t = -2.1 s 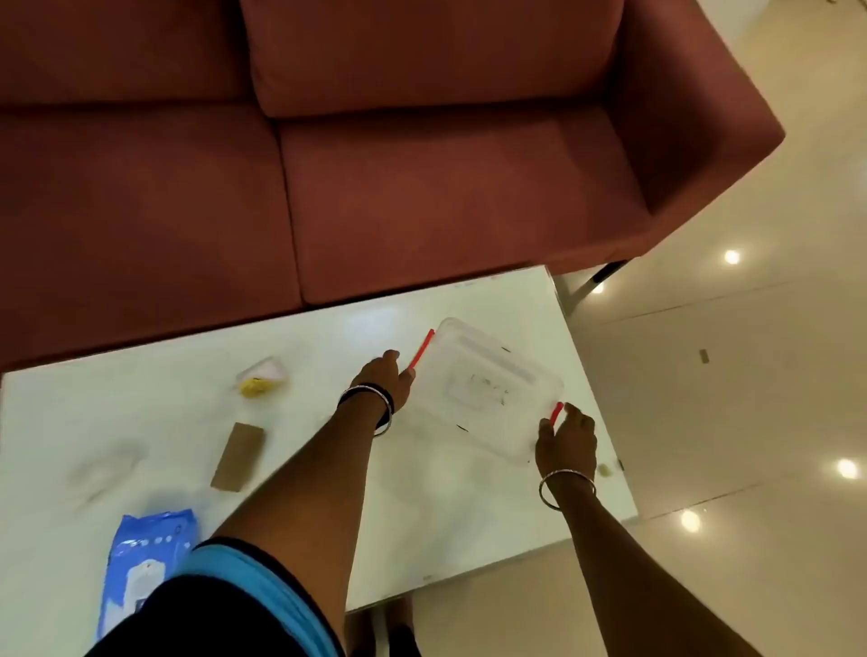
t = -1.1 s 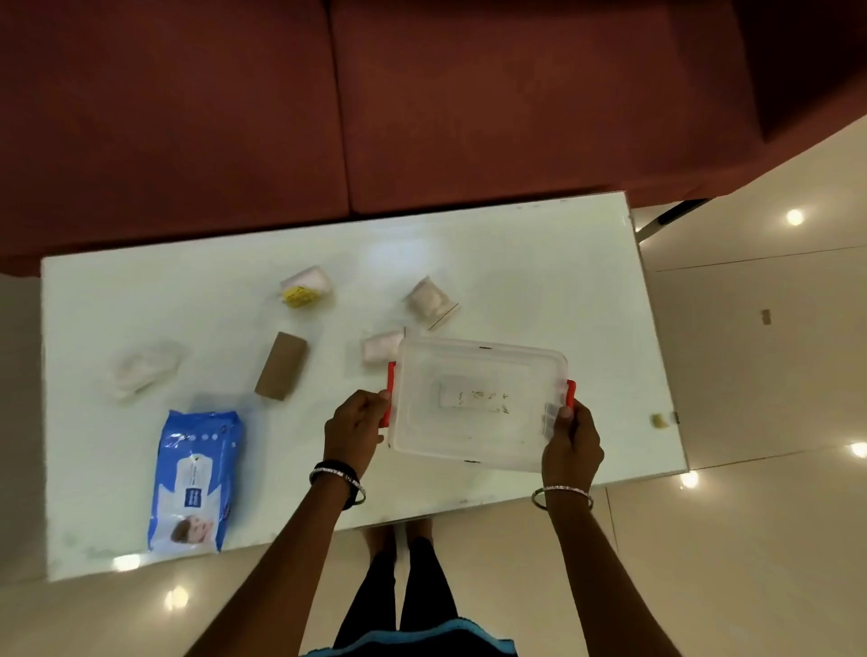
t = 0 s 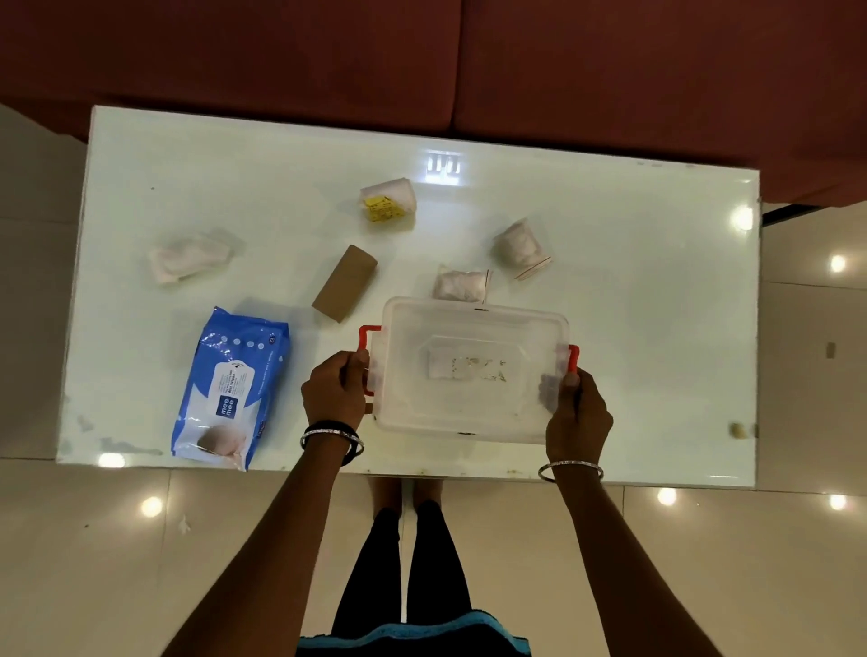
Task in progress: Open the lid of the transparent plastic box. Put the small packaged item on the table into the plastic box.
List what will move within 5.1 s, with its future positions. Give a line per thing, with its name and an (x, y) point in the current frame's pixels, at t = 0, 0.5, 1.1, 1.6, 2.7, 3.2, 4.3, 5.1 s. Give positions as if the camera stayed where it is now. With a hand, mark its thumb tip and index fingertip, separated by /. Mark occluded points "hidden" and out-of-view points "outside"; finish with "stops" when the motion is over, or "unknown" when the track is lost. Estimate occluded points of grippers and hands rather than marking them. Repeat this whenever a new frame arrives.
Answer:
clear plastic lid: (471, 368) (471, 370) (482, 371) (482, 370) (664, 331) (636, 337) stops
small zip pouch of white cotton: (462, 286) (462, 286) (462, 286) (462, 286) (462, 286) (462, 286) (469, 287) (386, 272)
small zip pouch of white cotton: (522, 248) (522, 248) (522, 248) (522, 248) (522, 248) (522, 248) (515, 239) (522, 291)
left hand: (357, 351)/(364, 362) (365, 358)/(375, 364) (372, 360)/(382, 362) (371, 360)/(379, 369) (365, 367)/(373, 359) (366, 368)/(373, 357) (465, 302)/(460, 265) (394, 281)/(376, 268)
right hand: (579, 376)/(565, 374) (581, 390)/(576, 377) (355, 399)/(372, 332) (355, 392)/(374, 330) (668, 406)/(691, 402) (643, 445)/(621, 427) (509, 230)/(535, 269) (509, 299)/(518, 280)

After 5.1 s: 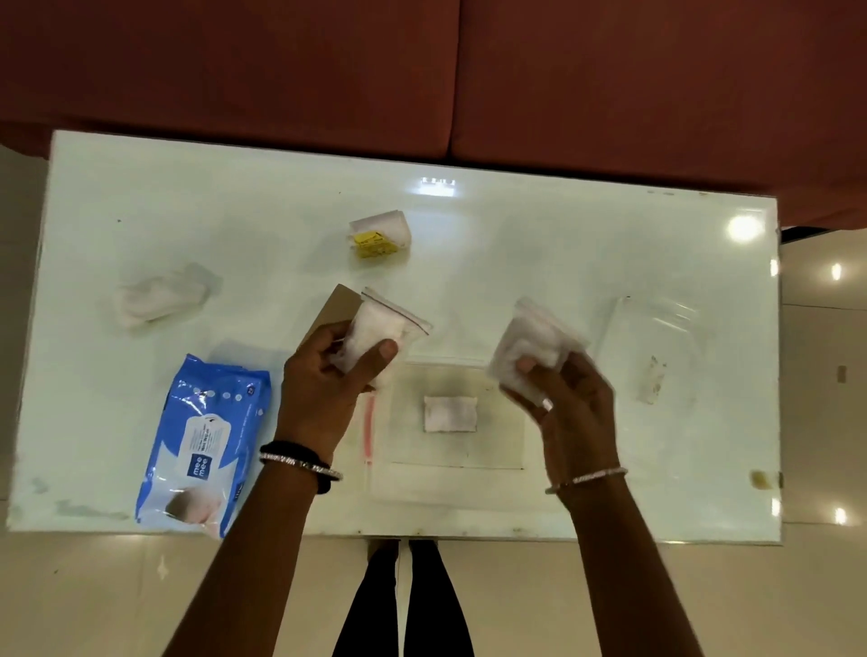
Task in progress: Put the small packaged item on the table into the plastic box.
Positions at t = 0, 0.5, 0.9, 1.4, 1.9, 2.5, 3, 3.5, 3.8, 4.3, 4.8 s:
small zip pouch of white cotton: (379, 332) (349, 398) (363, 424) (461, 420) (452, 398) stops
small zip pouch of white cotton: (534, 351) (415, 384) (405, 395) stops
brown paper-wrapped roll: (335, 312) (335, 312) (335, 312) (335, 312) (335, 312) (340, 321) (312, 358) (317, 372) (351, 405) (386, 438) (434, 467)
white roll with yellow label: (379, 234) (379, 234) (379, 234) (379, 234) (379, 234) (379, 234) (377, 248) (484, 313) (516, 428) (505, 396) (503, 395)
left hand: (389, 344)/(369, 324) (343, 411)/(330, 388) (363, 440)/(344, 414) (402, 445)/(396, 424) (355, 402)/(351, 393) (348, 335)/(320, 317) (324, 358)/(300, 347) (329, 376)/(310, 356) (364, 409)/(345, 388) (403, 444)/(386, 410) (418, 471)/(405, 436)
right hand: (520, 362)/(529, 336) (403, 384)/(421, 390) (433, 394)/(459, 395) (452, 407)/(467, 409) (462, 380)/(478, 389) (407, 273)/(423, 286) (373, 270)/(380, 229) (456, 327)/(473, 298) (487, 427)/(501, 424) (488, 399)/(533, 387) (451, 456)/(457, 445)

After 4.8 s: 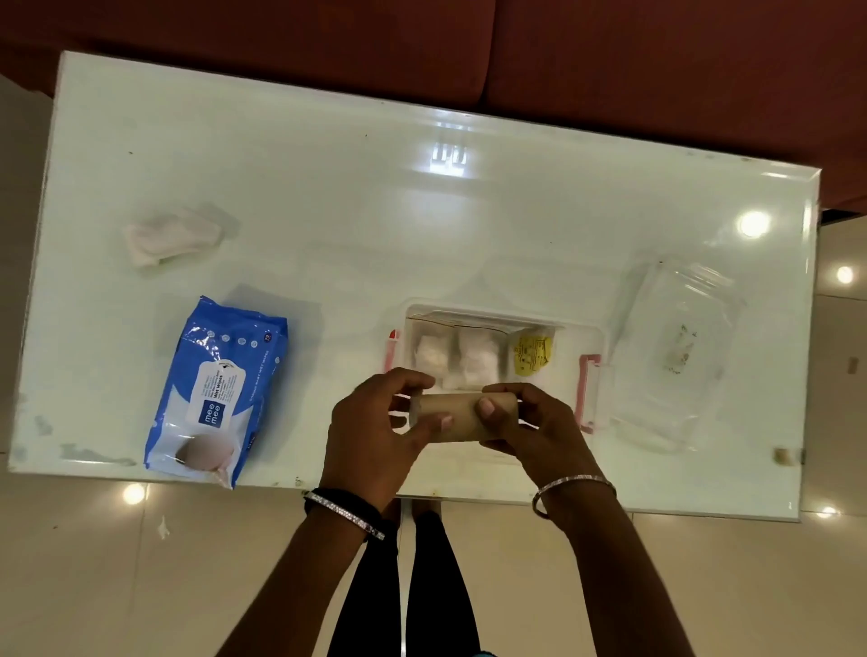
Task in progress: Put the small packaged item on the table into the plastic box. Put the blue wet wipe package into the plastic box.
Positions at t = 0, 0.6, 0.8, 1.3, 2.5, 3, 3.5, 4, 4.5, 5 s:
brown paper-wrapped roll: (463, 416) (448, 402) (432, 410) stops
white gauze bandage roll: (172, 237) (172, 237) (172, 237) (172, 237) (292, 286) (294, 310) (327, 321) (331, 332) (316, 334) (350, 344)
left hand: (448, 418)/(434, 382) (394, 406)/(378, 385) (375, 393)/(371, 387) (148, 273)/(145, 263) (275, 290)/(268, 277) (251, 310)/(260, 296) (267, 325)/(292, 319) (314, 360)/(307, 308) (291, 354)/(285, 309) (285, 351)/(316, 318)
right hand: (480, 407)/(485, 397) (467, 397)/(481, 404) (473, 384)/(492, 403) (315, 269)/(335, 287) (258, 283)/(266, 247) (346, 288)/(333, 268) (310, 348)/(313, 302) (314, 354)/(312, 322) (323, 373)/(324, 321) (346, 347)/(345, 313)

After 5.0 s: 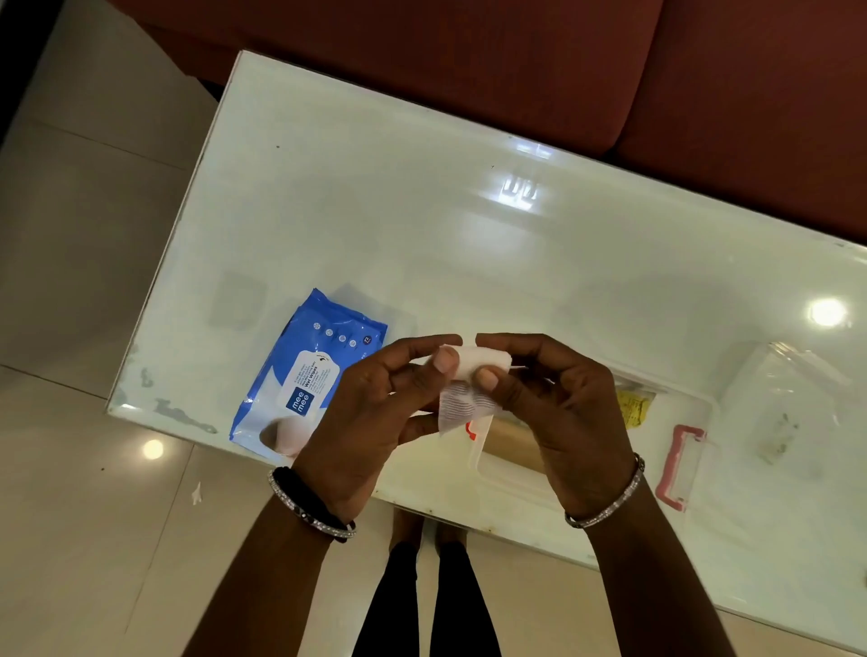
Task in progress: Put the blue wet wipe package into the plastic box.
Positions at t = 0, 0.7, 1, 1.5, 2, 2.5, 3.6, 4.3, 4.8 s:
white gauze bandage roll: (473, 368) (473, 404) (468, 423) (474, 433) (475, 450) (478, 444) (519, 441) (638, 483) (590, 457)
left hand: (449, 369)/(462, 340) (458, 407)/(462, 366) (460, 413)/(468, 391) (462, 443)/(460, 397) (468, 456)/(470, 414) (465, 443)/(470, 417) (504, 438)/(499, 410) (512, 441)/(517, 410) (499, 437)/(504, 403)
right hand: (488, 374)/(485, 339) (492, 409)/(484, 371) (481, 440)/(478, 389) (485, 443)/(483, 402) (503, 436)/(482, 412) (492, 459)/(489, 409) (518, 453)/(516, 414) (610, 489)/(636, 490) (577, 459)/(593, 465)

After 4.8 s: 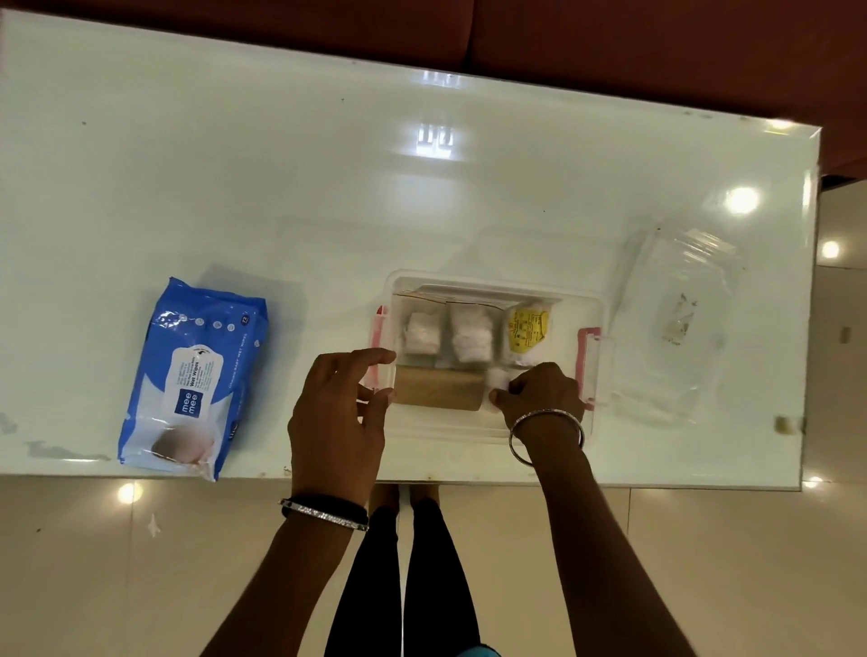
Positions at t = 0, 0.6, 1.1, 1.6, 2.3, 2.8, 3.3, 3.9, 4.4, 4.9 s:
blue wet wipes package: (194, 379) (194, 379) (194, 379) (202, 385) (290, 351) (472, 358) (482, 363) (480, 360) stops
left hand: (392, 387)/(389, 351) (272, 395)/(261, 376) (142, 476)/(123, 480) (156, 458)/(168, 453) (149, 364)/(183, 370) (353, 338)/(363, 351) (409, 341)/(404, 322) (476, 391)/(458, 333) (474, 396)/(455, 318) (503, 375)/(467, 310)
right hand: (492, 389)/(512, 390) (402, 350)/(395, 352) (187, 304)/(199, 279) (217, 293)/(232, 298) (384, 297)/(368, 311) (576, 340)/(560, 347) (571, 354)/(568, 355) (504, 392)/(534, 335) (497, 400)/(533, 324) (522, 379)/(540, 335)

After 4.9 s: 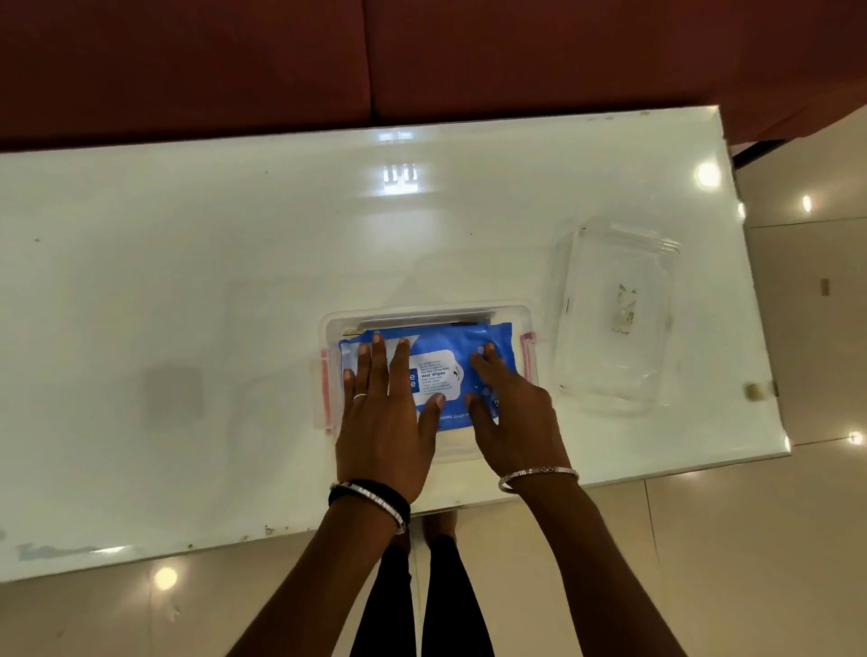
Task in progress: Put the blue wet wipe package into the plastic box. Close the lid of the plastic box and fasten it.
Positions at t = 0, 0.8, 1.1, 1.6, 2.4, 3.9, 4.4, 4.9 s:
clear plastic lid: (622, 312) (622, 312) (622, 310) (595, 316) (437, 380) (438, 378) (433, 377) (430, 377)
left hand: (444, 391)/(401, 335) (613, 232)/(613, 200) (634, 221)/(613, 203) (499, 209)/(515, 234) (322, 366)/(303, 330) (329, 366)/(324, 384) (331, 370)/(313, 360) (331, 376)/(314, 364)
right hand: (466, 391)/(478, 346) (626, 407)/(624, 409) (629, 397)/(630, 396) (724, 364)/(716, 365) (540, 369)/(566, 339) (538, 374)/(552, 341) (527, 370)/(542, 354) (536, 370)/(555, 348)

